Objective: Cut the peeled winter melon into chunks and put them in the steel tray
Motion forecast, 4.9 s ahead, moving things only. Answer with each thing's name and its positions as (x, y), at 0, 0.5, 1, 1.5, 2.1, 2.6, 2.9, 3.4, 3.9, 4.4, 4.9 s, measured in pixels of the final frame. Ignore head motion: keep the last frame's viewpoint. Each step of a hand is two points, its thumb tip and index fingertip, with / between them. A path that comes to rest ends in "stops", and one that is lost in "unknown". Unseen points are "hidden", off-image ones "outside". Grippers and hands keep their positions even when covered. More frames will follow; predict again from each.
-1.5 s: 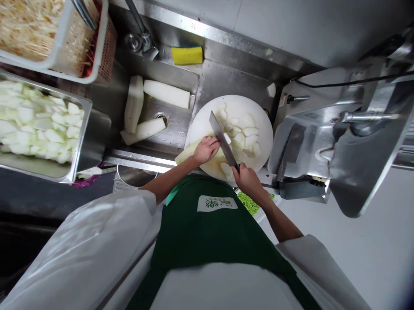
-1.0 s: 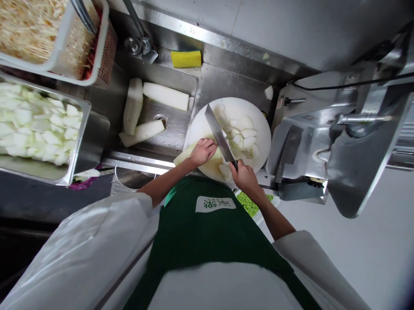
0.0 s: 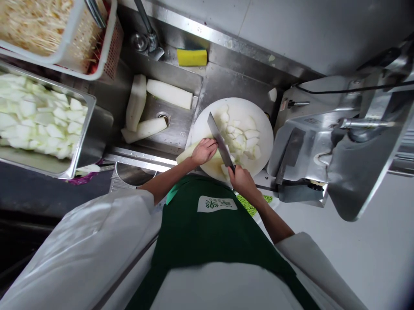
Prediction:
steel cleaver with black handle: (221, 142) (218, 139) (215, 133) (222, 137) (214, 130) (224, 148) (214, 130) (219, 143) (222, 148) (214, 138) (209, 135)
left hand: (217, 149)/(219, 148) (214, 150)/(215, 151) (212, 157)/(212, 148) (218, 152)/(218, 147) (219, 148)/(221, 147) (218, 148)/(219, 147) (216, 149)/(218, 148) (215, 149)/(218, 148) (214, 150)/(217, 149) (212, 151)/(215, 149) (211, 154)/(214, 150)
right hand: (227, 167)/(231, 170) (229, 167)/(233, 169) (223, 159)/(227, 161) (229, 163)/(233, 165) (226, 159)/(229, 162) (233, 173)/(238, 177) (222, 156)/(225, 159) (226, 168)/(230, 171) (231, 174)/(236, 177) (222, 164)/(226, 166) (218, 162)/(221, 165)

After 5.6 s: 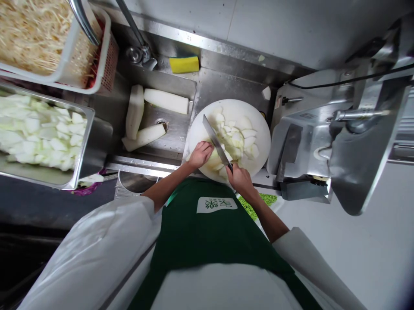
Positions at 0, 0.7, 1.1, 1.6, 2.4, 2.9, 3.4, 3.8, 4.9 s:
steel cleaver with black handle: (217, 142) (210, 132) (210, 139) (209, 140) (209, 145) (208, 137) (209, 146) (210, 137) (209, 145)
left hand: (213, 151)/(214, 150) (211, 152)/(213, 151) (211, 152)/(214, 150) (210, 153)/(213, 151) (208, 154)/(212, 152) (207, 161)/(206, 153) (208, 153)/(211, 151) (207, 162)/(205, 153) (208, 153)/(212, 152)
right hand: (227, 168)/(231, 170) (221, 157)/(225, 159) (220, 164)/(225, 166) (222, 166)/(227, 168) (220, 169)/(225, 171) (219, 159)/(224, 162) (220, 170)/(225, 172) (221, 160)/(226, 163) (220, 168)/(226, 171)

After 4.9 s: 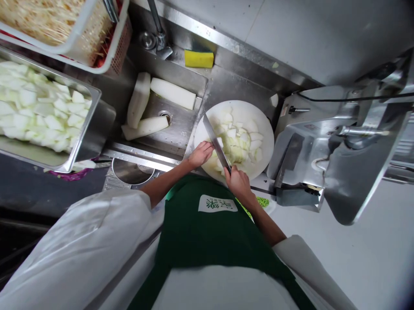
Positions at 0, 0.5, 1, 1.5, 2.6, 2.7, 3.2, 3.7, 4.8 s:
steel cleaver with black handle: (216, 143) (216, 136) (210, 129) (210, 138) (209, 131) (206, 127) (205, 127) (212, 134) (206, 128)
long peeled winter melon piece: (207, 157) (206, 157) (204, 157) (205, 158) (204, 151) (204, 151) (203, 151) (203, 149) (205, 152)
left hand: (213, 151)/(217, 149) (212, 152)/(215, 151) (209, 154)/(210, 151) (210, 151)/(213, 151) (208, 144)/(211, 145) (207, 145)/(211, 145) (207, 145)/(210, 145) (204, 153)/(208, 143) (208, 148)/(210, 150)
right hand: (225, 167)/(229, 170) (224, 161)/(229, 164) (219, 155)/(222, 158) (217, 163)/(221, 166) (218, 159)/(221, 161) (216, 154)/(219, 158) (215, 155)/(218, 158) (220, 159)/(224, 162) (216, 157)/(219, 161)

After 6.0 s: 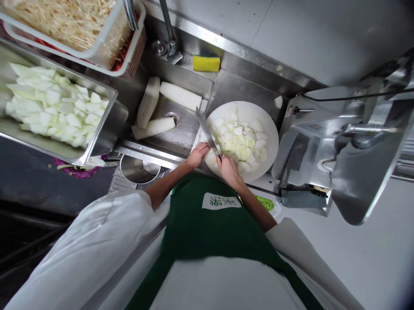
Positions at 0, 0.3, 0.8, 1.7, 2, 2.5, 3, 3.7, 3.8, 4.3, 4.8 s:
steel cleaver with black handle: (208, 133) (206, 135) (208, 137) (89, 131) (67, 121) (219, 104) (272, 195) (243, 176) (245, 178) (245, 177) (84, 127)
bunch of winter melon chunks: hidden hidden (216, 148) (109, 123) (37, 120) hidden hidden hidden hidden hidden hidden
bunch of winter melon chunks: hidden hidden hidden hidden hidden (235, 152) (235, 152) (236, 154) (239, 156) (244, 157) (57, 96)
left hand: (209, 151)/(212, 151) (208, 151)/(212, 151) (209, 151)/(212, 150) (152, 153)/(146, 120) (81, 138)/(67, 110) (109, 122)/(116, 113) (236, 183)/(249, 173) (250, 175)/(253, 164) (252, 177)/(255, 167) (252, 181)/(259, 170) (81, 115)/(53, 89)
right hand: (217, 159)/(221, 163) (218, 161)/(221, 165) (218, 161)/(221, 165) (152, 134)/(152, 125) (98, 120)/(100, 115) (217, 152)/(229, 149) (265, 205)/(264, 210) (236, 182)/(235, 185) (238, 184)/(236, 187) (233, 185)/(230, 185) (93, 145)/(100, 145)

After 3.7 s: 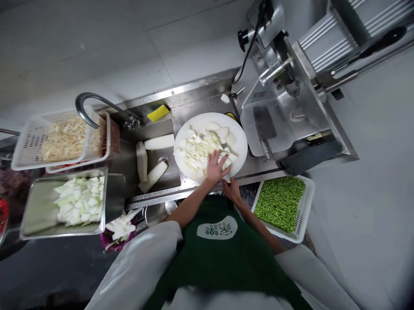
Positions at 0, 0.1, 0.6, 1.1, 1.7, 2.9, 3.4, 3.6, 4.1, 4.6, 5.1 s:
steel cleaver with black handle: (226, 171) (228, 171) (220, 170) (87, 201) (150, 174) (230, 185) (225, 182) (223, 181) (212, 173) (199, 172) (203, 172)
bunch of winter melon chunks: (216, 157) (219, 156) (213, 155) (68, 191) (63, 205) hidden hidden hidden hidden hidden hidden
left hand: (230, 166)/(227, 155) (231, 166)/(230, 156) (223, 170)/(224, 158) (81, 194)/(61, 188) (95, 192)/(102, 188) unknown
right hand: (222, 179)/(224, 182) (223, 180)/(226, 183) (212, 183)/(215, 185) (97, 210)/(102, 209) (152, 192)/(162, 194) (218, 200)/(223, 211) (214, 198)/(221, 207) (215, 197)/(221, 206) (202, 186)/(207, 192) (193, 175)/(197, 177) (195, 175)/(200, 180)

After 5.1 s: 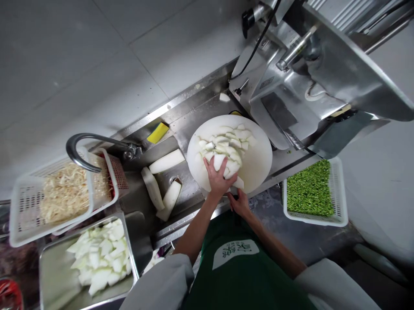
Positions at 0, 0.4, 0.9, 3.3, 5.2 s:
steel cleaver with black handle: (233, 186) (227, 192) (129, 252) hidden hidden
bunch of winter melon chunks: (223, 161) (212, 164) (102, 247) hidden hidden
left hand: (236, 173)/(227, 159) (224, 180)/(211, 166) (110, 247)/(82, 254) (176, 178)/(177, 175) (150, 218)/(152, 213)
right hand: (226, 192)/(232, 196) (218, 200)/(224, 202) (132, 261)/(137, 255) unknown

